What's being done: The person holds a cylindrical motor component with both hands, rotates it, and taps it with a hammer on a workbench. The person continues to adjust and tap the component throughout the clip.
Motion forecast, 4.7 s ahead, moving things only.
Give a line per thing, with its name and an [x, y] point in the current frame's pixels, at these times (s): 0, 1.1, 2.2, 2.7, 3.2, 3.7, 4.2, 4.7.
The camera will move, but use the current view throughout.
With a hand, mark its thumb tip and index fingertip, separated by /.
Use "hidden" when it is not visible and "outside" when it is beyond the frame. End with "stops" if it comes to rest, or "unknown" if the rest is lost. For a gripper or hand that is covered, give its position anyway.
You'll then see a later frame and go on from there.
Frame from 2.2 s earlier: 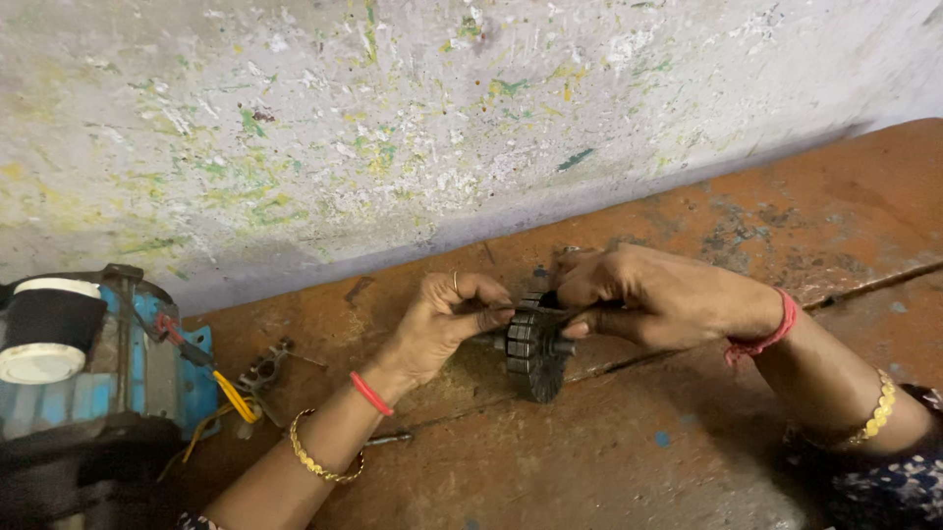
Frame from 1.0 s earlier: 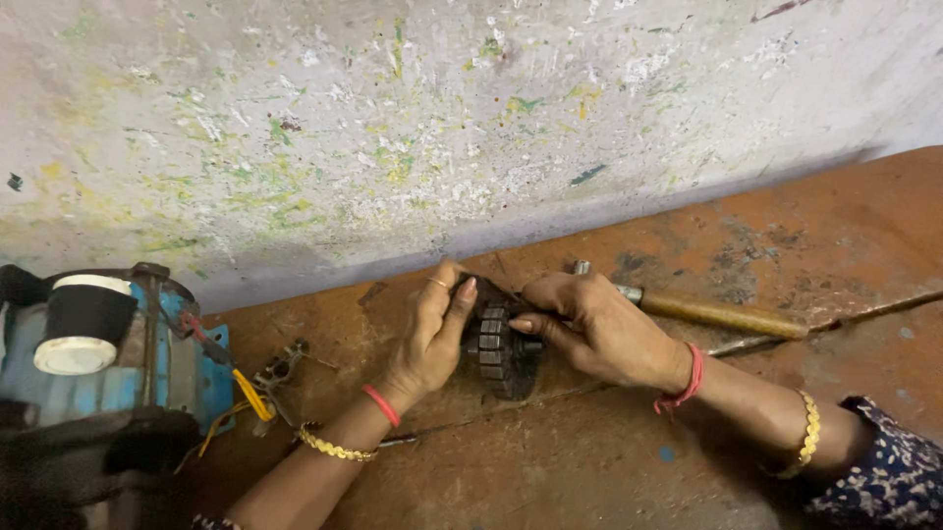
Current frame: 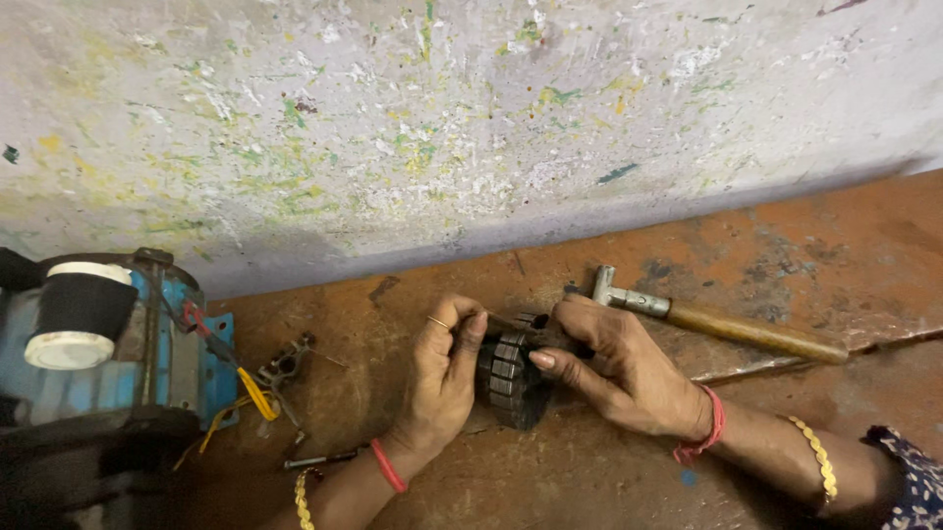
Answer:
dark brown sandpaper strip: [516, 325] [532, 333] [537, 330] [533, 329] [523, 316] [518, 312] [518, 324] [517, 328]
right hand: [541, 360]/[577, 356] [553, 364]/[582, 364] [559, 357]/[573, 367] [553, 357]/[571, 373] [546, 351]/[570, 360] [553, 338]/[564, 343] [556, 352]/[578, 345] [554, 364]/[590, 363]

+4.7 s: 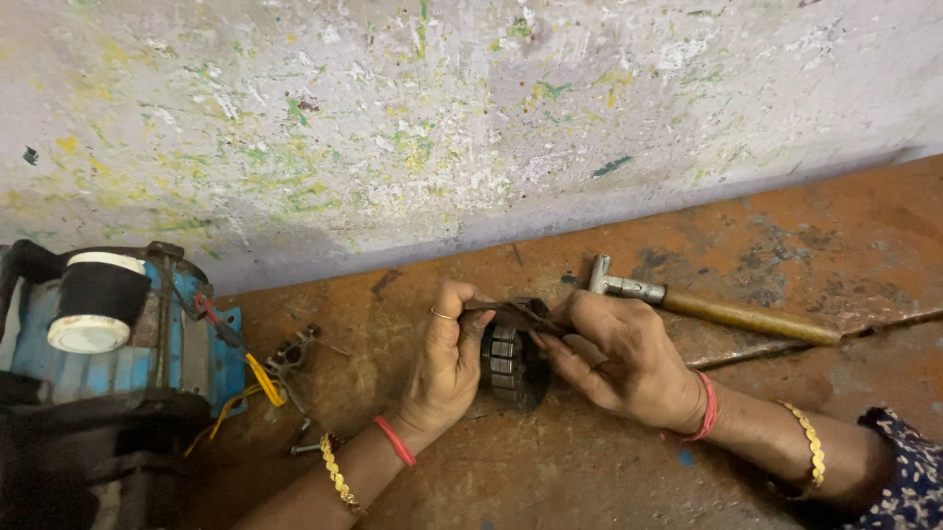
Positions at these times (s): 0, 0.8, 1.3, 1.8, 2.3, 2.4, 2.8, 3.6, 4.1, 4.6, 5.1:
dark brown sandpaper strip: [514, 312] [519, 311] [524, 311] [532, 317] [534, 307] [535, 305] [523, 301] [526, 311] [521, 294] [525, 293] [515, 284]
left hand: [485, 310]/[479, 300] [489, 305]/[488, 315] [496, 305]/[489, 320] [501, 315]/[498, 326] [497, 309]/[493, 324] [499, 307]/[499, 322] [487, 307]/[497, 327] [491, 308]/[496, 329] [488, 289]/[484, 314] [490, 286]/[493, 310] [484, 297]/[490, 310]
right hand: [550, 346]/[584, 344] [551, 328]/[583, 336] [534, 334]/[576, 334] [546, 339]/[586, 338] [552, 325]/[571, 341] [554, 326]/[572, 340] [534, 322]/[540, 344] [551, 334]/[550, 353] [541, 319]/[551, 341] [552, 317]/[546, 336] [549, 302]/[580, 318]

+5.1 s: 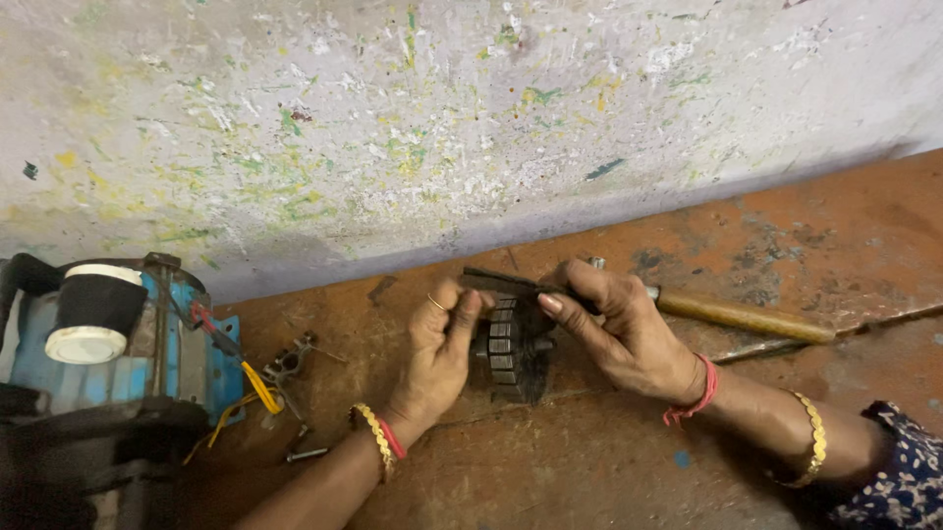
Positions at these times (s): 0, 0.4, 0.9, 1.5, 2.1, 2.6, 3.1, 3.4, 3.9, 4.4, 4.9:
dark brown sandpaper strip: [508, 283] [504, 303] [511, 314] [511, 320] [503, 309] [511, 312] [524, 318] stops
left hand: [478, 296]/[485, 309] [474, 309]/[486, 276] [491, 319]/[486, 297] [474, 335]/[485, 319] [482, 327]/[486, 312] [485, 321]/[491, 316] [495, 318]/[503, 310] [491, 309]/[499, 308] [499, 305]/[503, 311] stops
right hand: [542, 299]/[573, 315] [544, 325]/[574, 329] [541, 340]/[547, 328] [537, 340]/[557, 326] [554, 320]/[533, 295] [523, 380]/[564, 324] [516, 373]/[560, 349] [519, 366]/[560, 327] [513, 363]/[560, 333] [509, 363]/[577, 334] [510, 363]/[565, 334]

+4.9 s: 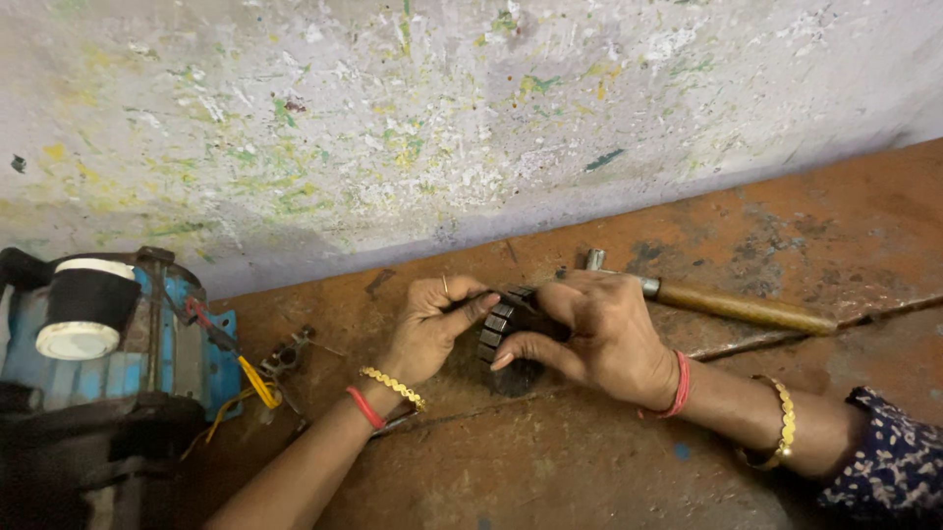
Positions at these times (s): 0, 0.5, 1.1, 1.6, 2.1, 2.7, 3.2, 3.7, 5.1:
dark brown sandpaper strip: [522, 305] [519, 312] [519, 301] [505, 290] [507, 317] [520, 309] [516, 315] [524, 324] [509, 312]
left hand: [490, 302]/[495, 311] [487, 305]/[496, 306] [485, 299]/[494, 304] [471, 288]/[484, 288] [472, 313]/[480, 304] [477, 306]/[479, 296] [477, 311]/[474, 298] [486, 324]/[483, 313] [481, 308]/[483, 301]
right hand: [505, 356]/[560, 328] [502, 366]/[564, 334] [503, 348]/[558, 321] [529, 304]/[562, 301] [528, 348]/[554, 330] [528, 334]/[564, 324] [508, 369]/[555, 329] [508, 370]/[556, 344] [516, 342]/[545, 323]

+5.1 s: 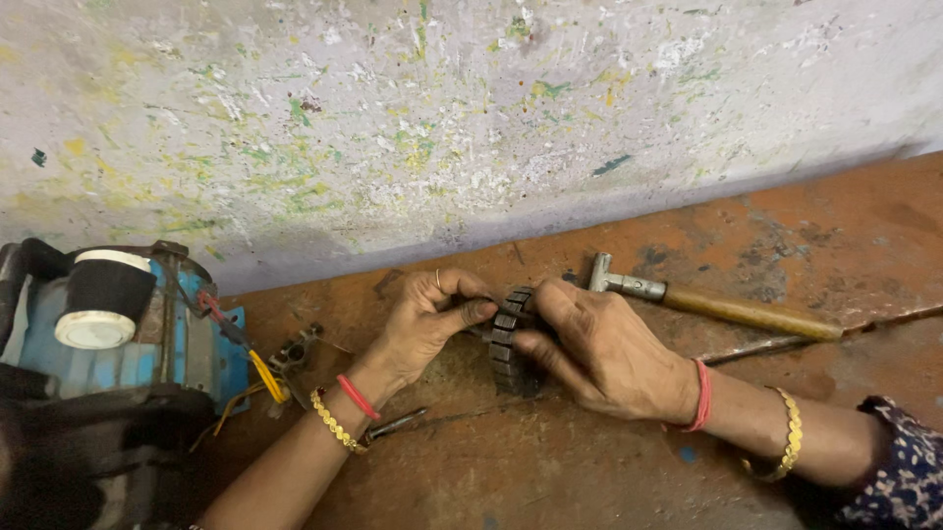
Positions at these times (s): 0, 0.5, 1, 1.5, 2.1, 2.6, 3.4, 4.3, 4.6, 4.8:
dark brown sandpaper strip: [517, 315] [529, 319] [533, 316] [526, 304] [528, 299] [523, 288] [528, 312] [514, 300] [516, 286] [519, 284]
left hand: [489, 311]/[491, 304] [497, 315]/[496, 311] [496, 312]/[490, 318] [494, 298]/[497, 295] [495, 297]/[494, 301] [490, 287]/[483, 297] [496, 304]/[498, 309] [482, 303]/[484, 290] [482, 288]/[485, 284] [487, 284]/[490, 282]
right hand: [524, 344]/[553, 326] [510, 378]/[555, 345] [511, 374]/[567, 334] [513, 370]/[567, 334] [512, 367]/[567, 334] [511, 360]/[562, 316] [508, 370]/[557, 337] [546, 315]/[556, 303] [550, 304]/[555, 289] [551, 298]/[562, 284]

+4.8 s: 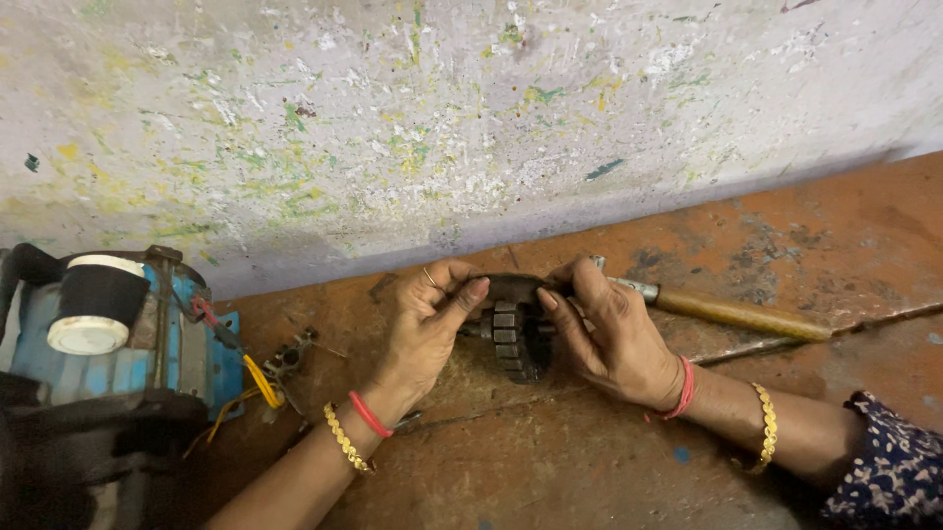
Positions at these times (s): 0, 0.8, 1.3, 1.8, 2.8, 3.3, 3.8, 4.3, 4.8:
dark brown sandpaper strip: [516, 286] [518, 287] [519, 293] [519, 293] [514, 305] [509, 316] [510, 307] [512, 297] [517, 302]
left hand: [484, 286]/[487, 284] [486, 287]/[484, 284] [486, 295]/[491, 294] [487, 294]/[487, 290] [486, 306]/[489, 293] [493, 315]/[495, 307] [496, 307]/[498, 301] [494, 301]/[488, 279] [493, 312]/[491, 285]
right hand: [548, 299]/[559, 285] [551, 297]/[561, 279] [547, 314]/[565, 304] [547, 309]/[560, 296] [539, 328]/[547, 309] [534, 332]/[539, 318] [536, 332]/[550, 318] [533, 333]/[538, 311] [535, 331]/[540, 314]

